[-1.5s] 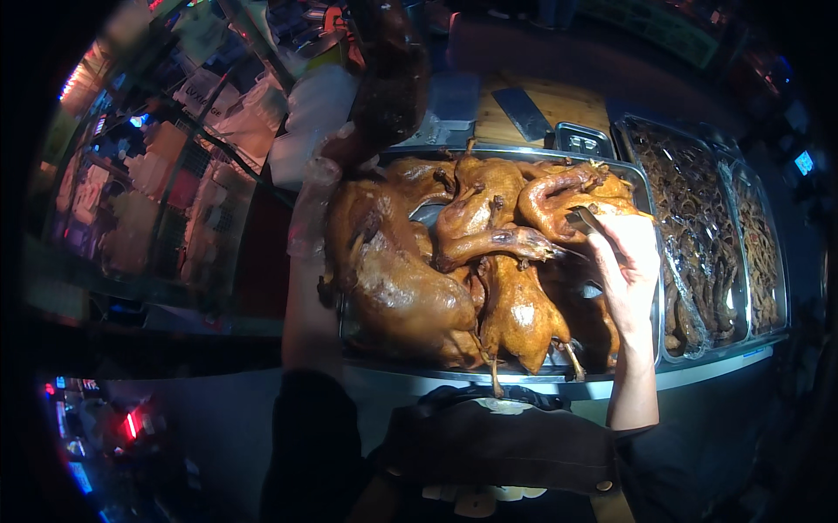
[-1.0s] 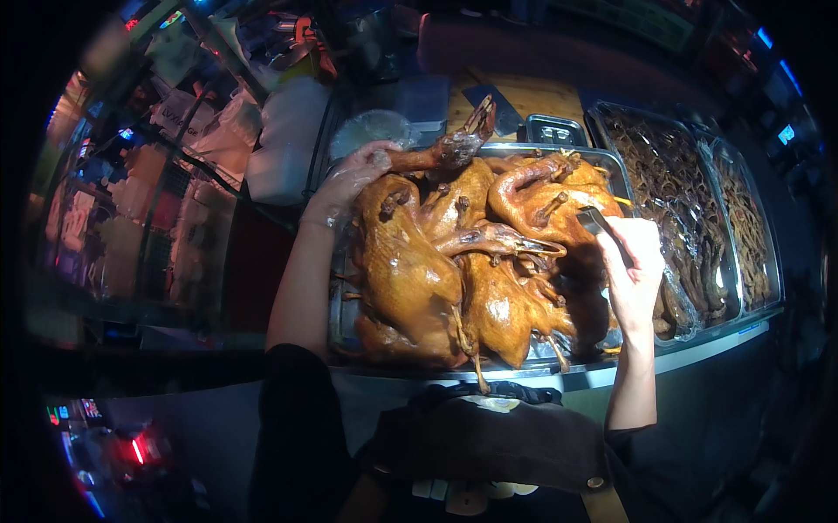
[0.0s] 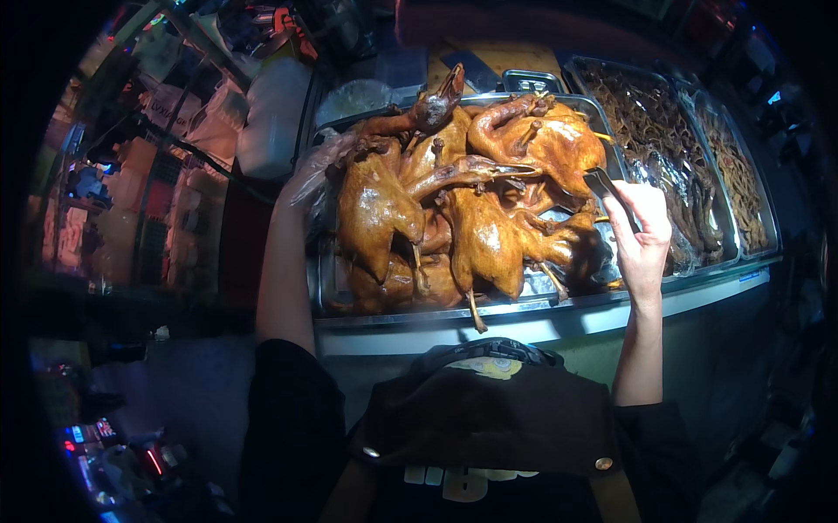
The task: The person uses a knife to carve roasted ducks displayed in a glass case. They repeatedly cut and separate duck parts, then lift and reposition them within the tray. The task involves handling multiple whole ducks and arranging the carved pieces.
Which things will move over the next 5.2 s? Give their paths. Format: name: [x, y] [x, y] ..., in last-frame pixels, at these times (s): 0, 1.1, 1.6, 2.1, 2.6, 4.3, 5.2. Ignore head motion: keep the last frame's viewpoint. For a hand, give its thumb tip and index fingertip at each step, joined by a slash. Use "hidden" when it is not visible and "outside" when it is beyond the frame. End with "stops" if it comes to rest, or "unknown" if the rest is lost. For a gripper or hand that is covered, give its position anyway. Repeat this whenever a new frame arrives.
metal tweezers: [604, 187] [637, 219] [618, 206] [626, 204] [603, 216] [581, 206] [593, 214]
golden roasted duck: [377, 209] [388, 193] [394, 197] [381, 192] [395, 198] [399, 208] [402, 206]
left hand: [335, 138]/[352, 137] [383, 232]/[377, 197] [391, 248]/[389, 227] [298, 169]/[299, 165] [357, 140]/[370, 131] [352, 133]/[355, 127] [338, 144]/[341, 130]
right hand: [607, 203]/[613, 187] [640, 232]/[645, 219] [621, 219]/[624, 203] [629, 221]/[634, 205] [610, 228]/[615, 218] [581, 215]/[589, 212] [597, 221]/[603, 217]

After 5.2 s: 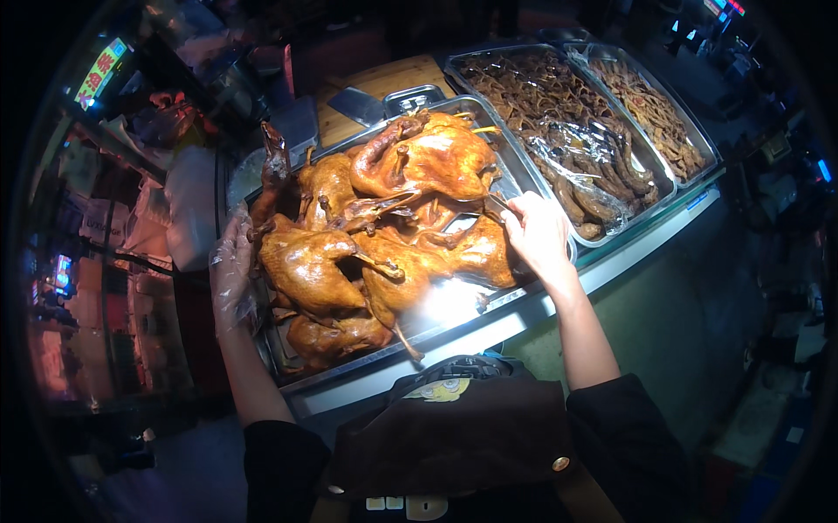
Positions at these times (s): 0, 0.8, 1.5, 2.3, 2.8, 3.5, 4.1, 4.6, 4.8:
metal tweezers: [499, 208] [492, 212] [547, 214] [653, 298] [617, 285] [524, 249] [523, 240] [533, 225] [550, 215]
reddish-brown roasted duck: [445, 160] [445, 160] [445, 160] [445, 160] [445, 160] [445, 160] [439, 161] [459, 142] [476, 117]
left hand: [245, 224]/[246, 208] [448, 229]/[433, 199] [547, 235]/[523, 235] [619, 305]/[611, 308] [606, 297]/[606, 278] [246, 228]/[239, 217] [379, 169]/[360, 168] [412, 128]/[392, 147] [469, 89]/[437, 98]
right hand: [504, 214]/[510, 207] [501, 219]/[503, 210] [558, 221]/[557, 209] [653, 305]/[655, 304] [619, 295]/[622, 280] [537, 260]/[535, 242] [536, 248]/[528, 224] [548, 232]/[543, 213] [563, 224]/[559, 207]

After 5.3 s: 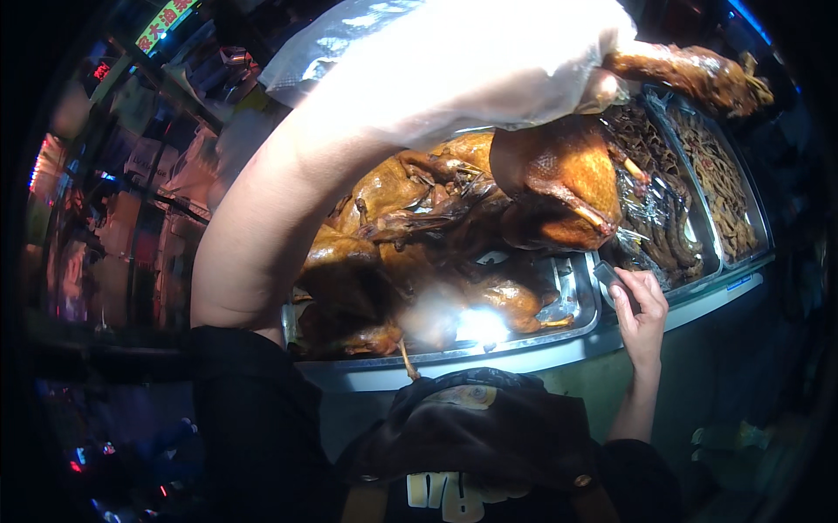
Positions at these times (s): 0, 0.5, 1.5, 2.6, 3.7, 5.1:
metal tweezers: [608, 276] [631, 279] [602, 268] [612, 272] [611, 274] [578, 264]
reddish-brown roasted duck: [560, 180] [608, 199] [502, 214] [507, 206] [537, 205] [550, 207]
left hand: [594, 100]/[577, 69] [642, 121]/[635, 77] [475, 132]/[456, 142] [499, 155]/[491, 144] [543, 253]/[523, 224] [317, 192]/[320, 196]
right hand: [616, 289]/[618, 270] [636, 289]/[639, 272] [612, 280]/[612, 260] [620, 283]/[624, 267] [618, 285]/[623, 270] [593, 273]/[590, 257]

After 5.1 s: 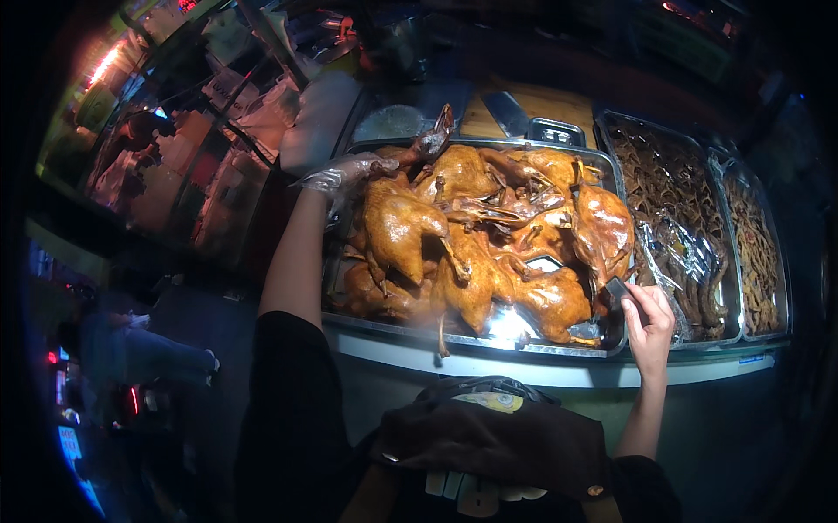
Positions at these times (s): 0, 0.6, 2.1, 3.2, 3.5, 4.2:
metal tweezers: [618, 290] [613, 299] [593, 288] [606, 290] [609, 289] [604, 254]
golden roasted duck: [399, 229] [442, 210] [538, 245] stops
golden roasted duck: [458, 179] hidden [454, 175] [427, 134] [416, 87] [356, 146]
left hand: [397, 162]/[395, 168] [411, 80]/[427, 85] [434, 210]/[439, 198] [384, 87]/[381, 70] [371, 30]/[378, 5] [329, 75]/[337, 46]
right hand: [629, 302]/[630, 286] [622, 311]/[626, 294] [604, 303]/[605, 284] [614, 303]/[617, 286] [617, 300]/[620, 286] [608, 273]/[611, 255]

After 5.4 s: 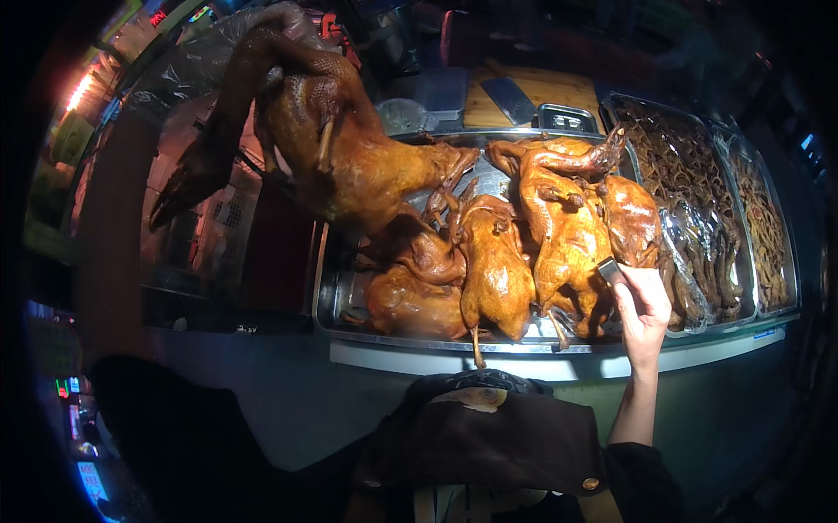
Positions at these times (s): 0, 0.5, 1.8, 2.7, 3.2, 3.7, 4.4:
golden roasted duck: [343, 154] [425, 221] [351, 196] [452, 201] [450, 202] [417, 196] [448, 189]
left hand: [308, 92]/[302, 66] [421, 155]/[446, 139] [341, 122]/[380, 84] [403, 272]/[432, 270] [403, 235]/[420, 239] [360, 227]/[372, 207] [398, 219]/[409, 201]

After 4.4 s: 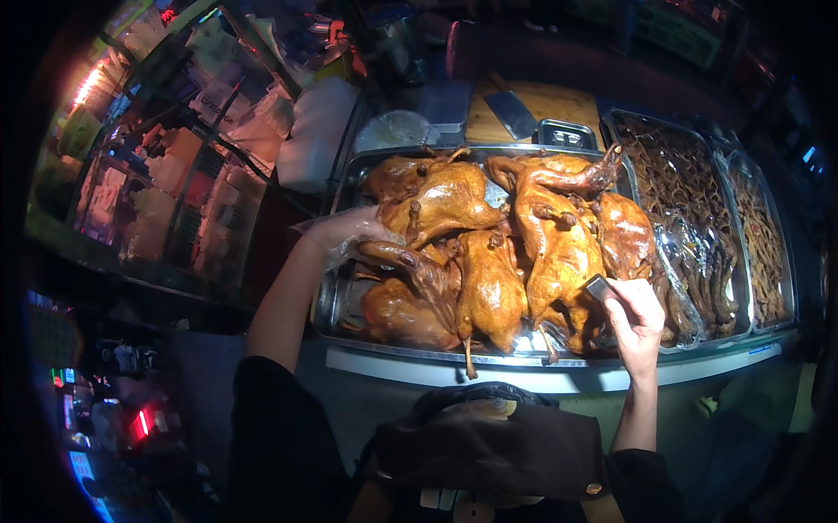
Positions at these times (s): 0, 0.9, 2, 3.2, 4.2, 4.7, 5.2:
metal tweezers: [600, 289] [549, 299] [508, 170] [524, 175] stops
left hand: [392, 233]/[404, 216] [498, 181]/[518, 162] [508, 178]/[525, 166] [505, 172]/[514, 162] stops
right hand: [607, 303]/[609, 282] [552, 314]/[557, 297] [520, 171]/[525, 170] [529, 186]/[539, 180] [525, 180]/[538, 180] [529, 187]/[538, 183] [530, 185]/[539, 182]

